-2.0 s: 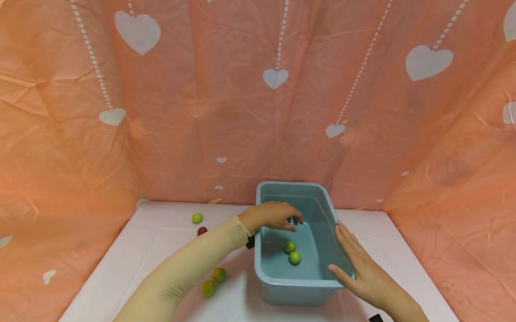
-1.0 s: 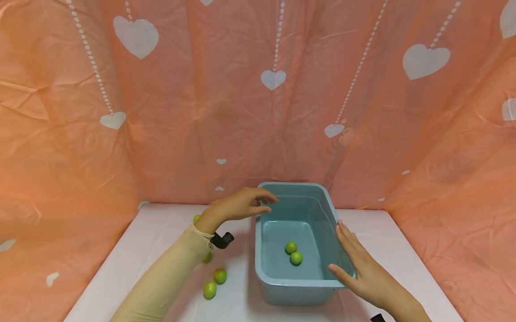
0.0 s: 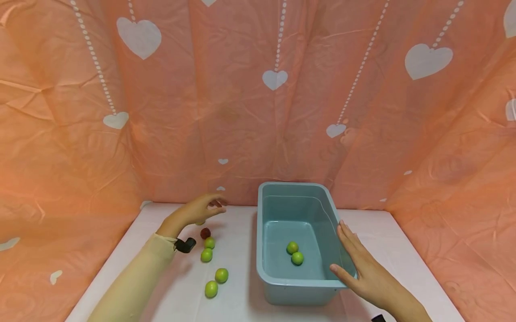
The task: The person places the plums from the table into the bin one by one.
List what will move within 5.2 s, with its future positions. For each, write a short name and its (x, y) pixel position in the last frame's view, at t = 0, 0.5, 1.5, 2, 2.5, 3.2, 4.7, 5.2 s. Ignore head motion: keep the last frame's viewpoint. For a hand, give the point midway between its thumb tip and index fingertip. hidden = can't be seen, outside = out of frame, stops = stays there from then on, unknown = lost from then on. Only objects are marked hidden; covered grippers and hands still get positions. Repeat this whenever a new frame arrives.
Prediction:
green plum: (199, 219) (199, 219) (200, 218) (200, 218) (200, 219) (207, 208) (250, 193) (270, 198)
left hand: (225, 208) (207, 209) (198, 218) (198, 220) (197, 220) (206, 208) (248, 196) (267, 201)

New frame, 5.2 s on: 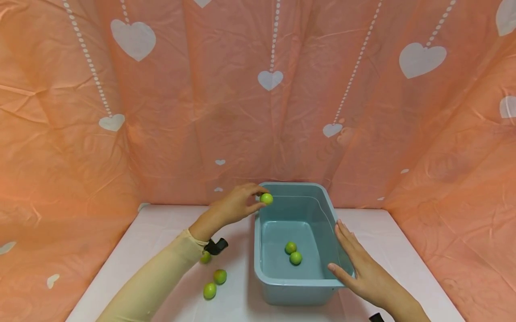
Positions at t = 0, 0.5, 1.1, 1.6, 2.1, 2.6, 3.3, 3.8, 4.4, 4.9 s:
green plum: (267, 199) (286, 212) (299, 226) (300, 232) (296, 225) (290, 223) (287, 230) (283, 223) stops
left hand: (264, 201) (281, 214) (294, 227) (297, 234) (294, 229) (290, 226) (286, 230) (291, 227) (294, 223) (281, 218)

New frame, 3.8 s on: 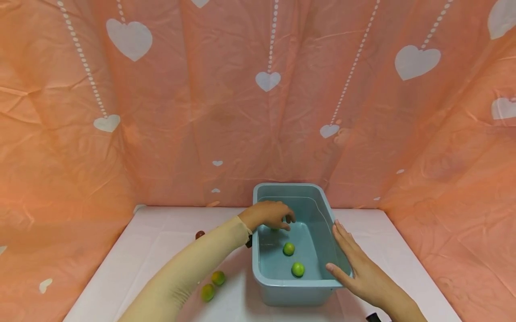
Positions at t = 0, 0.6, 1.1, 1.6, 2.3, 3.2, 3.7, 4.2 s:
left hand: (289, 227) (292, 224) (279, 219) (260, 211) (226, 222) (198, 234) stops

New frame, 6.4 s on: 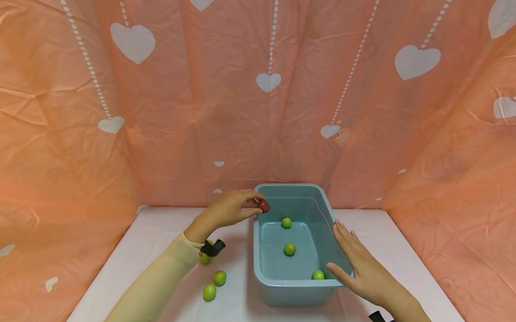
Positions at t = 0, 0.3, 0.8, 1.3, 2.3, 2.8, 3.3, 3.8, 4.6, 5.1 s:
dark red plum: (264, 207) (273, 209) (281, 213) (287, 215) (290, 220) (285, 226) (287, 232) stops
left hand: (260, 208) (270, 209) (279, 215) (287, 218) (291, 224) (285, 229) (284, 230) (291, 221) (267, 204) (248, 205)

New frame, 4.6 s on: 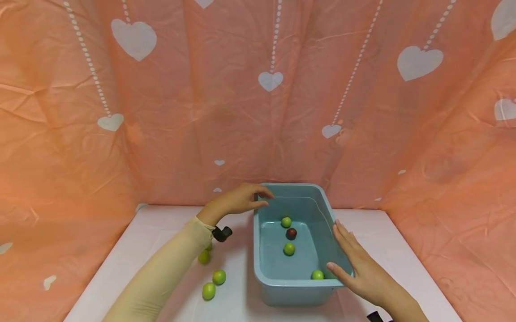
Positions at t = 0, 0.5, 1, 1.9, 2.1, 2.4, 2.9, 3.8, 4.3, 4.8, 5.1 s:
green plum: hidden hidden (206, 245) (206, 245) (206, 245) (207, 244) (207, 242) (209, 238) (218, 227) (225, 217) (230, 212)
left hand: (268, 204) (249, 204) (228, 221) (206, 239) (206, 241) (205, 244) (205, 244) (207, 239) (215, 229) (222, 218) (226, 213)

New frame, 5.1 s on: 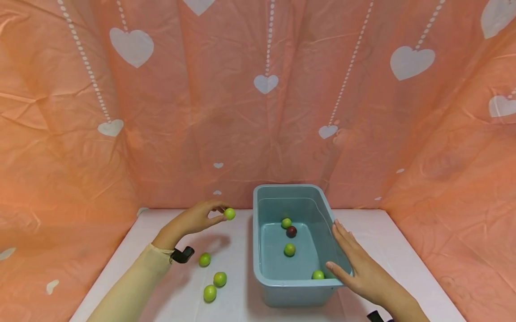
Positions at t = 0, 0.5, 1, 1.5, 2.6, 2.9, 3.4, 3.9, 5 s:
green plum: (230, 214) (239, 206) (250, 203) (264, 204) (282, 216) (286, 218) (295, 226) (300, 235) (295, 248)
left hand: (226, 215) (236, 208) (247, 205) (260, 207) (280, 217) (283, 220) (293, 227) (298, 236) (292, 246)

